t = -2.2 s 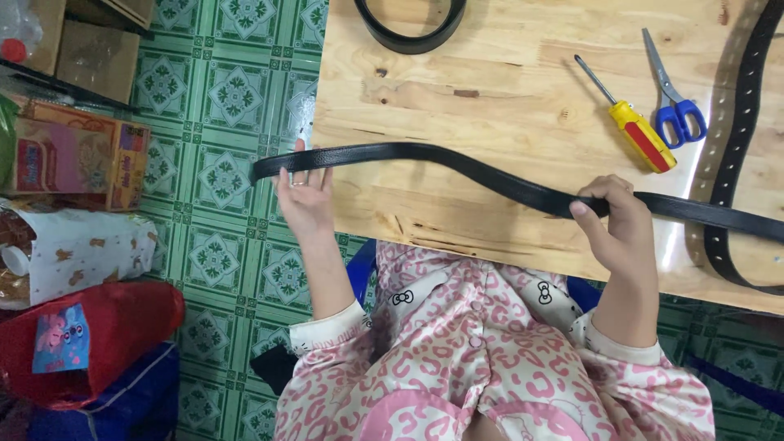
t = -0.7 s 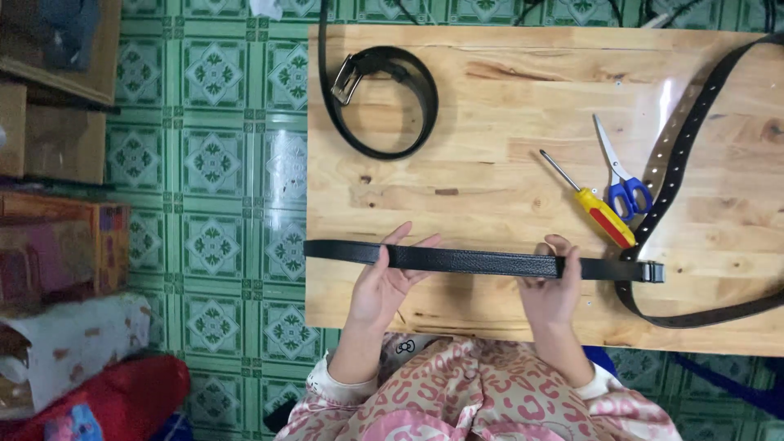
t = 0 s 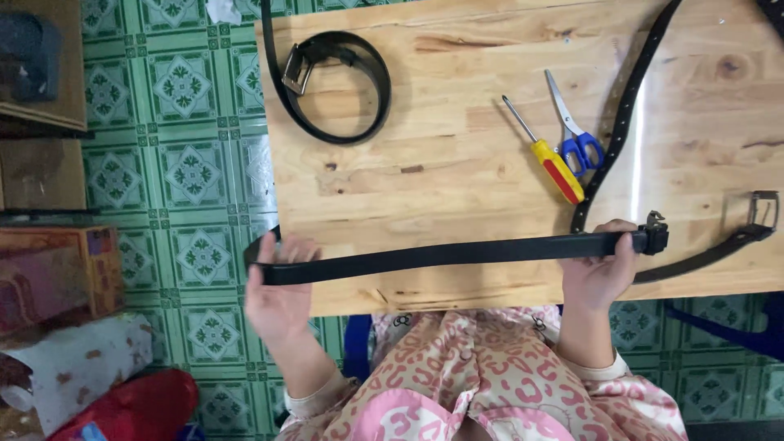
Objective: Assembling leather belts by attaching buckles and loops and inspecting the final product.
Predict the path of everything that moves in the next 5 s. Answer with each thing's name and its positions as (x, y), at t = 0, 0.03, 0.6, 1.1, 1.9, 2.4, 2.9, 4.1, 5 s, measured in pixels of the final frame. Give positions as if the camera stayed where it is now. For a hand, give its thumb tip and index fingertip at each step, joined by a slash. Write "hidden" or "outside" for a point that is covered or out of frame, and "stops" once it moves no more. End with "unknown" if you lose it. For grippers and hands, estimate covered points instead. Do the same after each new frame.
black leather belt with automatic buckle: (410, 258) (413, 262) (401, 304) (382, 305) (467, 259) (348, 273) (364, 276) (465, 257) (512, 253)
left hand: (254, 268)/(267, 235) (247, 274)/(260, 240) (231, 327)/(216, 295) (138, 354)/(132, 325) (360, 247)/(356, 218) (432, 266)/(447, 253) (468, 287)/(475, 266) (403, 286)/(393, 259) (395, 277)/(398, 262)
right hand: (632, 234)/(614, 228) (631, 239)/(616, 233) (578, 280)/(588, 250) (722, 251)/(716, 227) (763, 217)/(767, 226) (567, 256)/(555, 235) (524, 248)/(522, 248) (612, 218)/(603, 239) (748, 211)/(710, 222)

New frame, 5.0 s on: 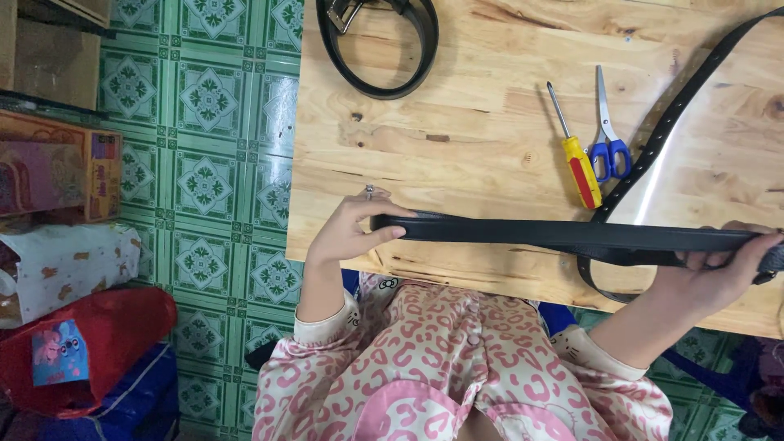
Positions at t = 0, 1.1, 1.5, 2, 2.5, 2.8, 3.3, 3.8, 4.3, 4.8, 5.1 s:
black leather belt with automatic buckle: (527, 233) (390, 224) (420, 234) (387, 232) (406, 336) (451, 350) (450, 355) (382, 340) (436, 354) (455, 361) (445, 352)
left hand: (406, 230)/(412, 216) (462, 260)/(474, 229) (357, 214)/(362, 203) (183, 276)/(188, 271) (65, 329)/(83, 328) (262, 262)/(235, 250) (440, 342)/(446, 307) (469, 393)/(478, 355) (448, 424)/(451, 395) (456, 410)/(456, 380) (460, 409)/(461, 375)
right hand: (774, 239)/(732, 244) (512, 269)/(510, 262) (506, 284)/(502, 274) (599, 331)/(574, 329) (745, 323)/(740, 310) (674, 334)/(694, 281) (499, 356)/(496, 331) (493, 384)/(486, 346) (482, 399)/(491, 370) (481, 397)/(487, 373) (474, 393)/(481, 368)

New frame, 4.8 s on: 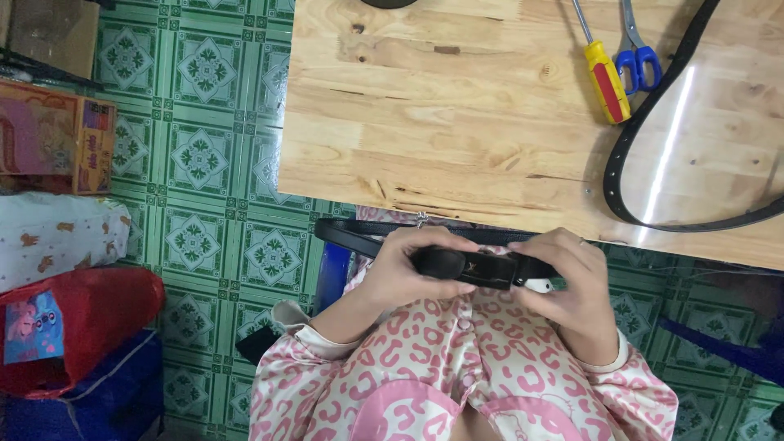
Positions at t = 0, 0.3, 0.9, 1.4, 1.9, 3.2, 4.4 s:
black leather belt with automatic buckle: (472, 234) (458, 233) (441, 232) (424, 230) (440, 231) stops
left hand: (474, 291)/(474, 250) (478, 294)/(480, 251) (473, 306)/(490, 254) (483, 266)/(488, 249) (472, 299)/(496, 255) (487, 303)/(486, 271) (477, 304)/(476, 277)
right hand: (505, 279)/(511, 249) (494, 287)/(502, 253) (503, 305)/(507, 269) (527, 314)/(538, 273) (499, 301)/(508, 265) (509, 335)/(485, 296) (536, 384)/(495, 318)

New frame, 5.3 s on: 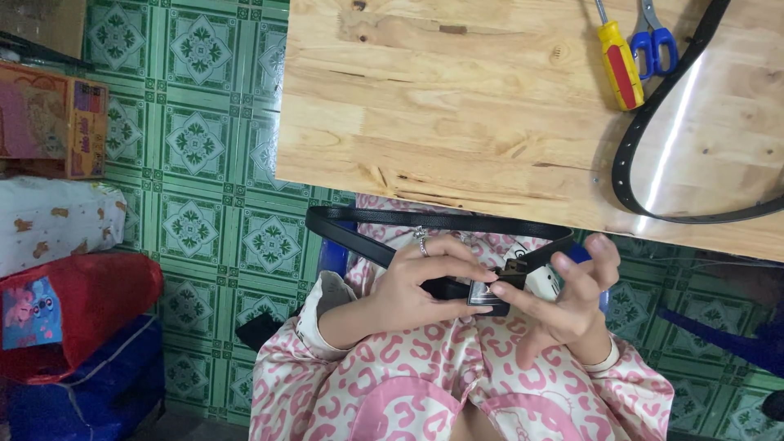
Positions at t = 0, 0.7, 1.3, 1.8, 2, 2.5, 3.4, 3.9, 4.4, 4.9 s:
black leather belt with automatic buckle: (441, 222) (440, 222) (440, 221) (441, 221) (441, 221) (448, 221) (469, 229) (471, 223) (468, 217) (465, 227)
left hand: (489, 306)/(491, 275) (496, 306)/(498, 280) (491, 294)/(494, 265) (488, 300)/(488, 268) (486, 299)/(486, 263) (486, 287)/(489, 251) (393, 232)/(388, 198) (397, 230)/(391, 200) (389, 226)/(380, 202) (381, 213)/(382, 194)
right hand: (518, 373)/(498, 297) (565, 366)/(505, 293) (564, 377)/(487, 322) (497, 309)/(503, 260) (500, 300)/(498, 258) (513, 313)/(515, 267) (562, 282)/(574, 255) (552, 255)/(561, 226) (548, 255)/(555, 223) (572, 205)/(579, 175)

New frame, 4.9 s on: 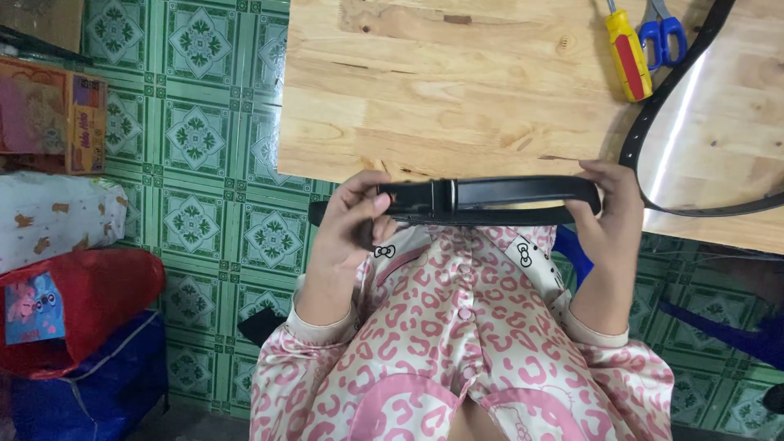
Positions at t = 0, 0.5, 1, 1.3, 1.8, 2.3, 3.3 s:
black leather belt with automatic buckle: (472, 217) (506, 216) (588, 116) (574, 89) (603, 100) (636, 83) (619, 98)
left hand: (387, 203)/(388, 183) (309, 137)/(313, 99) (271, 20)/(263, 4) (266, 77)/(259, 63) (278, 79)/(279, 65) (349, 103)/(313, 50) (322, 117)/(312, 129)
right hand: (580, 195)/(588, 164) (562, 211)/(566, 197) (597, 25)/(593, 18) (581, 99)/(599, 72) (615, 139)/(610, 102) (615, 155)/(644, 117) (664, 148)/(667, 154)

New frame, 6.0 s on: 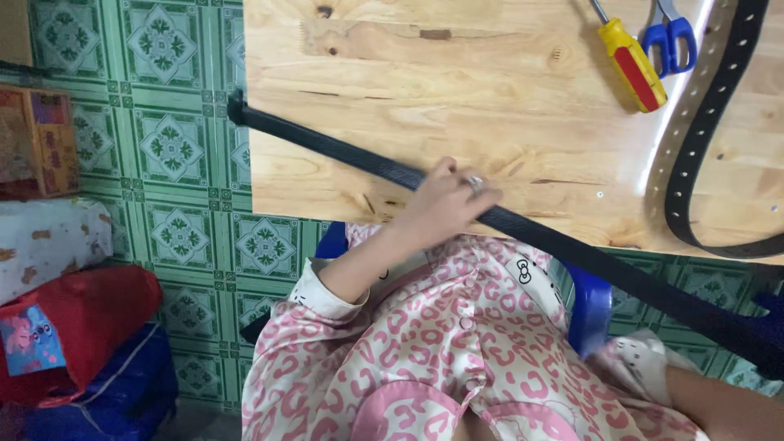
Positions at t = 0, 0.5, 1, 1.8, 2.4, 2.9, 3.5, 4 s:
black leather belt with automatic buckle: (527, 230) (479, 296) (494, 278) (528, 262) (552, 247) (573, 268) (566, 302) (554, 231)
left hand: (485, 203)/(497, 196) (170, 188)/(171, 153) (252, 159)/(265, 122) (407, 108)/(428, 94) (430, 221)/(437, 188) (423, 204)/(408, 170) (499, 190)/(489, 146) (405, 85)/(386, 53)

